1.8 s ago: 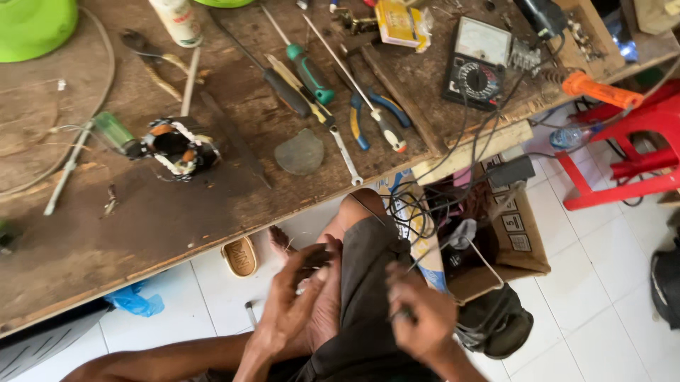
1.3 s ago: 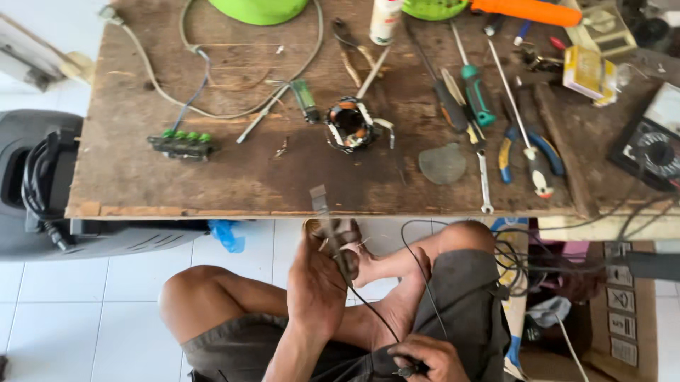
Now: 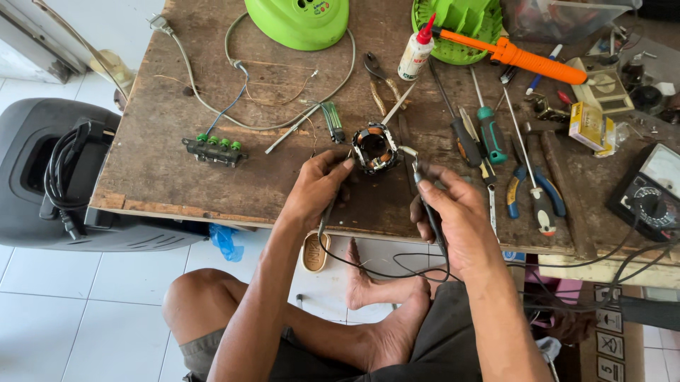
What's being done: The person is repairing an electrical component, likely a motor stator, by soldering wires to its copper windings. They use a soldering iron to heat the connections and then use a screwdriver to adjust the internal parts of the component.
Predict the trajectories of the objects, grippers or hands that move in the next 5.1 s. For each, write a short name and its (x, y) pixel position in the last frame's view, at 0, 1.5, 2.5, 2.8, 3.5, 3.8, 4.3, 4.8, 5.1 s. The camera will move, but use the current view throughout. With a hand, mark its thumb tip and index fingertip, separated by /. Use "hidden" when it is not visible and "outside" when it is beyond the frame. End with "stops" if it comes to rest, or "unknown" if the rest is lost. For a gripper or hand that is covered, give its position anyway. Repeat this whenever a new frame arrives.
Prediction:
motor stator with copper windings: (374, 147) (374, 147) (374, 147) (374, 147) (376, 148) (375, 148) (369, 143) (364, 152) (364, 158)
slim dark multimeter probe: (335, 195) (334, 182) (348, 216) (381, 213) (453, 153) (456, 161) stops
thick black multimeter probe: (428, 207) (425, 201) (403, 226) (396, 240) (437, 226) (454, 221) (482, 211) stops
left hand: (353, 162)/(357, 157) (351, 155)/(350, 157) (345, 182)/(351, 182) (374, 193)/(373, 192) (388, 181)/(358, 126) (391, 179)/(357, 125) (370, 164)/(340, 133) (393, 175)/(339, 133) (387, 179)/(345, 140)
right hand: (422, 183)/(414, 169) (425, 186)/(416, 170) (387, 236)/(392, 202) (382, 256)/(387, 213) (443, 181)/(461, 151) (438, 163)/(456, 133) (380, 178)/(404, 136) (395, 174)/(400, 144) (394, 173)/(394, 151)

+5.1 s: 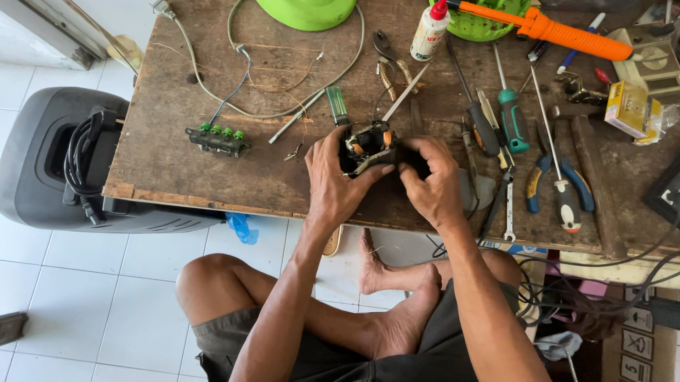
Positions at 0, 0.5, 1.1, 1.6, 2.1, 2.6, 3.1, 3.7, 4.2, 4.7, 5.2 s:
motor stator with copper windings: (369, 147) (375, 149) (380, 153) (385, 155) (387, 153) (387, 149) (380, 148) (389, 141) (416, 138) (413, 143) (410, 142)
left hand: (391, 172)/(347, 129) (386, 179)/(356, 118) (385, 182)/(363, 122) (383, 181)/(367, 127) (383, 179)/(367, 126) (383, 177)/(362, 128) (386, 178)/(357, 127) (371, 163)/(362, 127) (392, 154)/(383, 118) (404, 160)/(394, 143) (392, 157)/(390, 146)
right hand: (399, 164)/(399, 141) (378, 181)/(395, 131) (376, 182)/(400, 136) (378, 183)/(403, 138) (382, 179)/(401, 133) (381, 170)/(411, 132) (385, 166)/(409, 135) (379, 172)/(416, 127) (405, 166)/(450, 131) (399, 160)/(434, 126) (394, 163)/(431, 125)

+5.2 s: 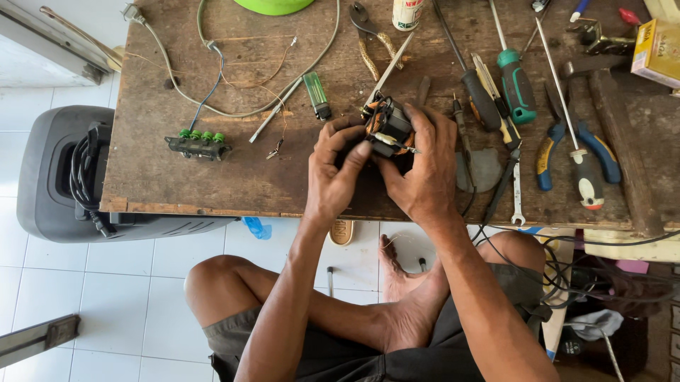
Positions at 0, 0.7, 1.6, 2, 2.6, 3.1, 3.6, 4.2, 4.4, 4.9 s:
left hand: (368, 145)/(368, 133) (363, 141)/(366, 138) (364, 142)/(367, 140) (364, 142)/(367, 140) (357, 139)/(360, 135) (358, 137)/(362, 135) (356, 139)/(360, 135) (360, 145)/(363, 130) (369, 149)/(365, 123) (375, 154)/(366, 134)
right hand: (376, 151)/(407, 105) (381, 158)/(401, 108) (377, 160)/(401, 108) (378, 156)/(401, 107) (377, 153)/(404, 109) (383, 150)/(404, 114) (383, 150)/(404, 115) (382, 156)/(412, 106) (379, 152)/(413, 103) (361, 150)/(406, 109)

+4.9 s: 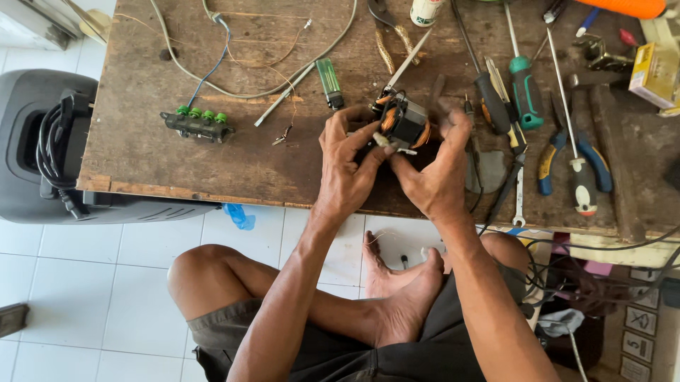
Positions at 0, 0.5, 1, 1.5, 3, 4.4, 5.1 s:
motor stator with copper windings: (403, 121) (385, 114) (385, 117) (385, 120) (391, 125) stops
left hand: (393, 148)/(386, 127) (377, 143)/(360, 98) (385, 152)/(353, 95) (390, 151)/(359, 96) (394, 159)/(367, 97) (389, 160)/(368, 102) (391, 158)/(370, 96)
right hand: (378, 143)/(431, 104) (383, 147)/(415, 114) (381, 145)/(415, 118) (387, 145)/(411, 113) (385, 151)/(418, 90) (383, 145)/(404, 107) (386, 151)/(407, 112)

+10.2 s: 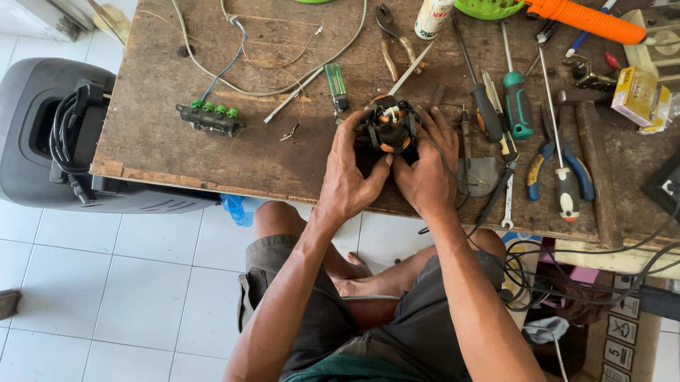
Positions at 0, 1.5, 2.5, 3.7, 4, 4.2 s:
motor stator with copper windings: (391, 125) (389, 104) (392, 111) stops
left hand: (388, 156)/(365, 107) (391, 140)/(358, 88) (385, 136)/(352, 89) (378, 133)/(369, 101) stops
right hand: (391, 149)/(405, 123) (392, 140)/(408, 123) (400, 140)/(416, 125) (402, 141)/(400, 142) (406, 139)/(405, 143) (407, 137)/(407, 139)

